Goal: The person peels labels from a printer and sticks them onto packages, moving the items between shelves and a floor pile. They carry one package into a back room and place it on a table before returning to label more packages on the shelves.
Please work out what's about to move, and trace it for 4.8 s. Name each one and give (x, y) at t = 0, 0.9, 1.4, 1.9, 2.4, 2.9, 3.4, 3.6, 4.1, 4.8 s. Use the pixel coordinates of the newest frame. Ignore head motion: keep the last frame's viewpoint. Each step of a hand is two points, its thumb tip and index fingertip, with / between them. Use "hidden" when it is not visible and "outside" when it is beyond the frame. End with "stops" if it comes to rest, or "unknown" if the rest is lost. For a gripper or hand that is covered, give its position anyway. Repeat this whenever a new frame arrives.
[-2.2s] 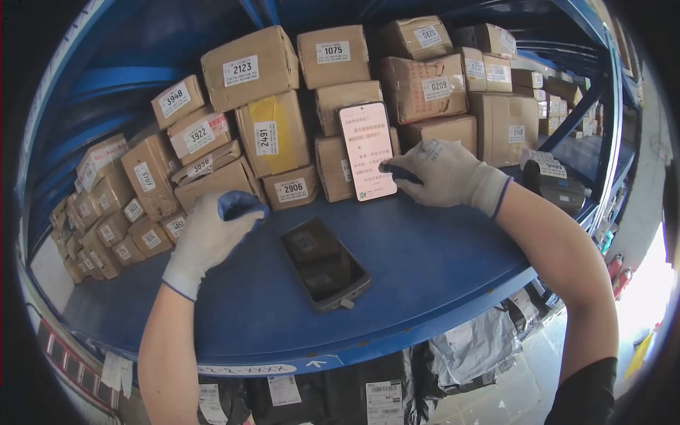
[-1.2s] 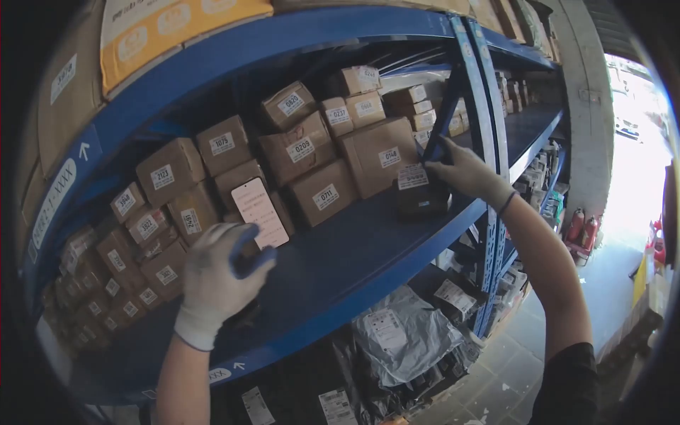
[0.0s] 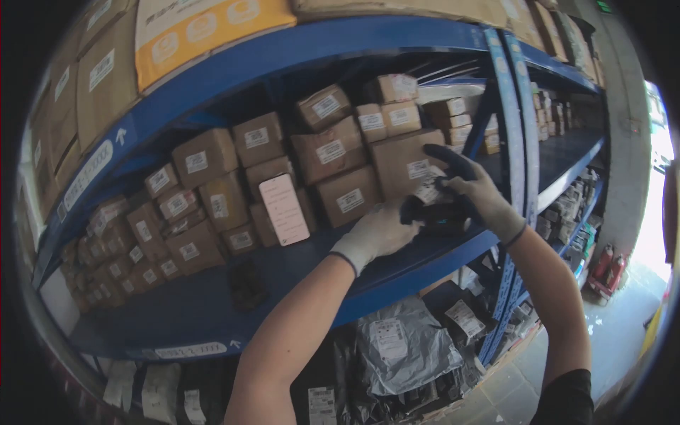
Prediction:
white label strip with backing paper: (430, 189) (481, 200) (408, 424) outside outside outside hidden hidden hidden hidden
left hand: (418, 220)/(413, 218) (407, 225)/(394, 207) outside outside/(375, 420) outside outside unknown
right hand: (441, 182)/(427, 153) (516, 210)/(508, 173) outside (384, 419)/(380, 406) outside outside unknown

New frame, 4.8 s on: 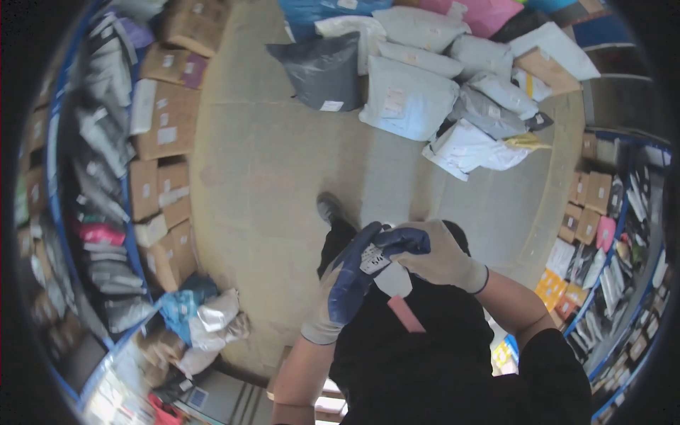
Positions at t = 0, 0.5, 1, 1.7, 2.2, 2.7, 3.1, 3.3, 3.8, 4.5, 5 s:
white label strip with backing paper: (377, 260) (361, 120) (370, 105) (359, 104) (354, 108) (352, 108) (353, 109) (354, 111) (352, 113) (343, 101) (340, 101)
white label 5499: (377, 263) (359, 130) (371, 123) (364, 120) (364, 119) (418, 83) (428, 80) (429, 80) (422, 78) (416, 77) (416, 77)
white label 8782: hidden hidden (371, 115) (363, 108) hidden hidden hidden hidden hidden (347, 108) (345, 109)
left hand: (349, 255)/(377, 229) (347, 116)/(366, 106) (361, 111)/(370, 109) (351, 111)/(360, 107) (349, 116)/(361, 113) (343, 109)/(345, 105) (348, 113)/(348, 107) (347, 114)/(346, 111) (346, 117)/(345, 116) (332, 107)/(342, 100) (337, 110)/(348, 104)
right hand: (388, 249)/(384, 240) (364, 126)/(363, 123) (378, 114)/(377, 112) (371, 110)/(371, 102) (368, 111)/(368, 108) (421, 86)/(423, 81) (430, 79)/(434, 77) (421, 79)/(434, 78) (425, 76)/(434, 65) (348, 108)/(351, 96) (350, 107)/(353, 104)

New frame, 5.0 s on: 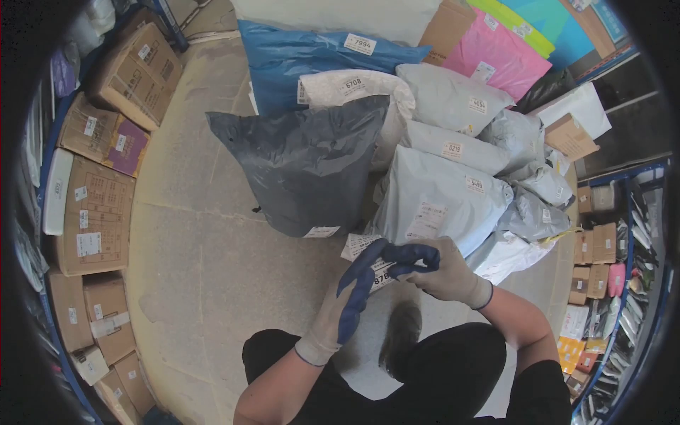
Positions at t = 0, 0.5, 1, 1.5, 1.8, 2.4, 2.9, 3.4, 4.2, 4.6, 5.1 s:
white label strip with backing paper: (362, 252) (347, 248) (324, 249) (327, 250) (325, 254) (320, 312) hidden hidden hidden hidden hidden
white label 8782: (381, 276) (407, 244) (330, 124) (332, 128) (330, 125) (330, 125) (330, 125) (330, 125) hidden hidden hidden
left hand: (362, 276)/(373, 251) (348, 262)/(332, 233) (343, 264)/(329, 250) (341, 265)/(330, 256) (347, 266)/(332, 252) (433, 384)/(370, 322) unknown
right hand: (394, 274)/(390, 258) (385, 251)/(383, 244) (339, 114)/(356, 104) (342, 123)/(361, 85) (353, 114)/(365, 82) (384, 331)/(368, 258) unknown

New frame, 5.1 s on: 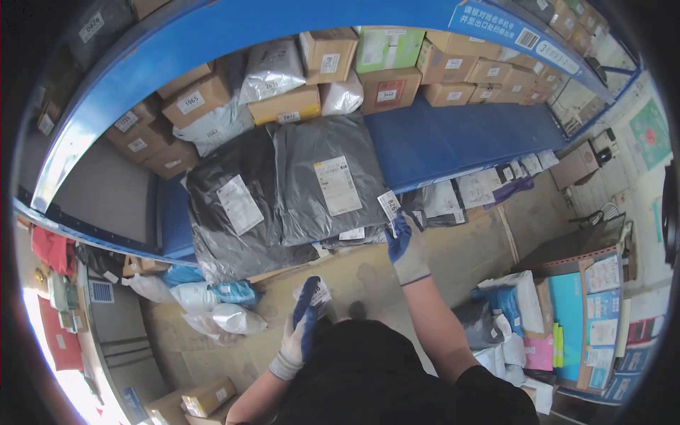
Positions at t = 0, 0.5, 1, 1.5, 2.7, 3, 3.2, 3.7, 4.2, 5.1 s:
white label strip with backing paper: (313, 293) (305, 282) (295, 291) (292, 295) (324, 255) (329, 249) (326, 254) (317, 268) (316, 262) (301, 304)
white label 9558: (331, 305) (315, 299) (299, 293) hidden (321, 279) (307, 267) (291, 269) (281, 262) (282, 263) (291, 267)
black plastic mailer package: (238, 207) (238, 207) (238, 207) (238, 207) (238, 207) (238, 207) (235, 213) (228, 217) (237, 215) (234, 215)
left hand: (327, 320)/(319, 300) (320, 317)/(307, 284) (312, 320)/(297, 291) (295, 327)/(306, 286) (313, 283)/(300, 260) (302, 263)/(296, 248) (291, 275)/(284, 259) (273, 269)/(291, 262) (298, 281)/(295, 265) (287, 275)/(289, 271)
right hand: (402, 215)/(399, 209) (381, 207)/(404, 211) (396, 209)/(406, 204) (309, 301)/(317, 270) (334, 288)/(330, 274) (319, 271)/(311, 267) (308, 273)/(298, 275) (297, 276)/(288, 268) (297, 279)/(288, 270) (285, 310)/(294, 271)

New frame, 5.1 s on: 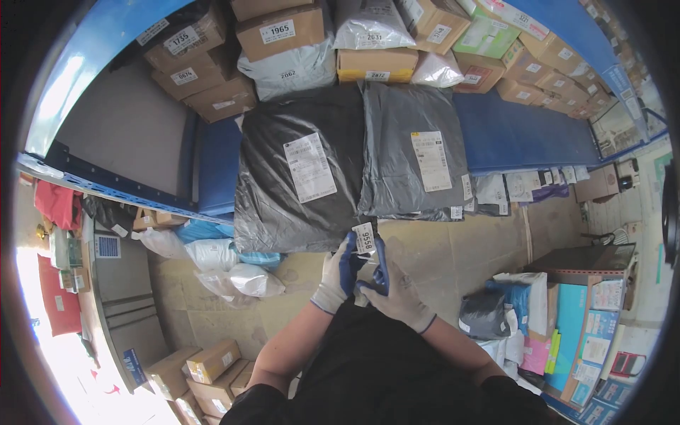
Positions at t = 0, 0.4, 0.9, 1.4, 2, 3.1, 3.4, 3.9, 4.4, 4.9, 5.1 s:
white label strip with backing paper: (364, 278) (375, 251) (356, 270) (341, 279) (318, 242) (497, 215) (547, 135) (499, 114) (507, 113) stops
white label 9558: (364, 238) (358, 239) (356, 237) (360, 237) hidden (539, 356) (535, 357) (573, 317) hidden hidden hidden
black plastic mailer package: (302, 172) (300, 172) (299, 174) (298, 172) (265, 184) (578, 320) (565, 325) (594, 285) (601, 236) (588, 217) (585, 213)
left hand: (356, 246)/(351, 241) (354, 260)/(358, 240) (354, 266)/(361, 260) (337, 254)/(338, 253) (283, 270)/(267, 249) (550, 263)/(564, 215) (567, 161)/(582, 126) (533, 143)/(532, 111) (558, 131)/(546, 104) (594, 168)/(592, 151) (594, 188)/(592, 183)
right hand: (361, 287)/(376, 245) (390, 262)/(408, 239) (354, 231)/(347, 227) (359, 234)/(356, 225) (297, 222)/(296, 210) (555, 337)/(552, 329) (551, 341)/(546, 338) (583, 300)/(577, 298) (591, 264)/(586, 267) (586, 247)/(583, 245) (585, 243)/(583, 241)

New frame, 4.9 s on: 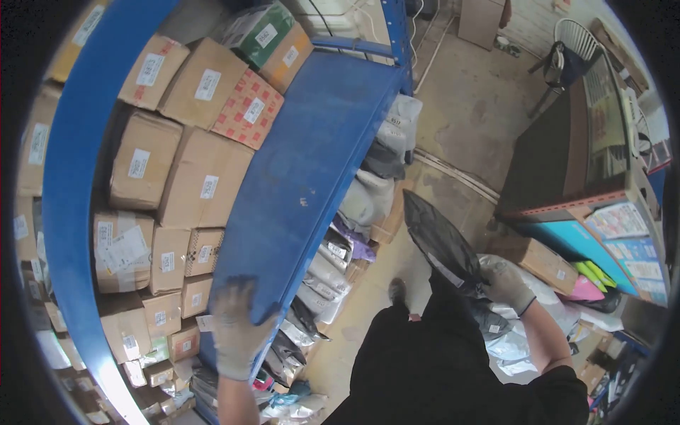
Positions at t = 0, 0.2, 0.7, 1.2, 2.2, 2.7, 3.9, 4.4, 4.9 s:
black plastic mailer package: (442, 242) (438, 225) (450, 210) (437, 210) (395, 201) (386, 207) (366, 197) (373, 190) hidden
left hand: (278, 305)/(250, 281) (375, 231)/(367, 224) (394, 184)/(367, 179) (377, 175)/(371, 171) (343, 194)/(343, 180) (364, 221)/(357, 214) (334, 225)/(311, 246) (355, 191)/(338, 207) (335, 340)/(320, 339)
right hand: (482, 277)/(477, 273) (484, 260)/(478, 256) (489, 245)/(484, 245) (477, 244)/(475, 245) (447, 234)/(443, 233) (429, 246)/(424, 227) (374, 211)/(382, 195) (383, 206)/(387, 203) (407, 271)/(406, 271)

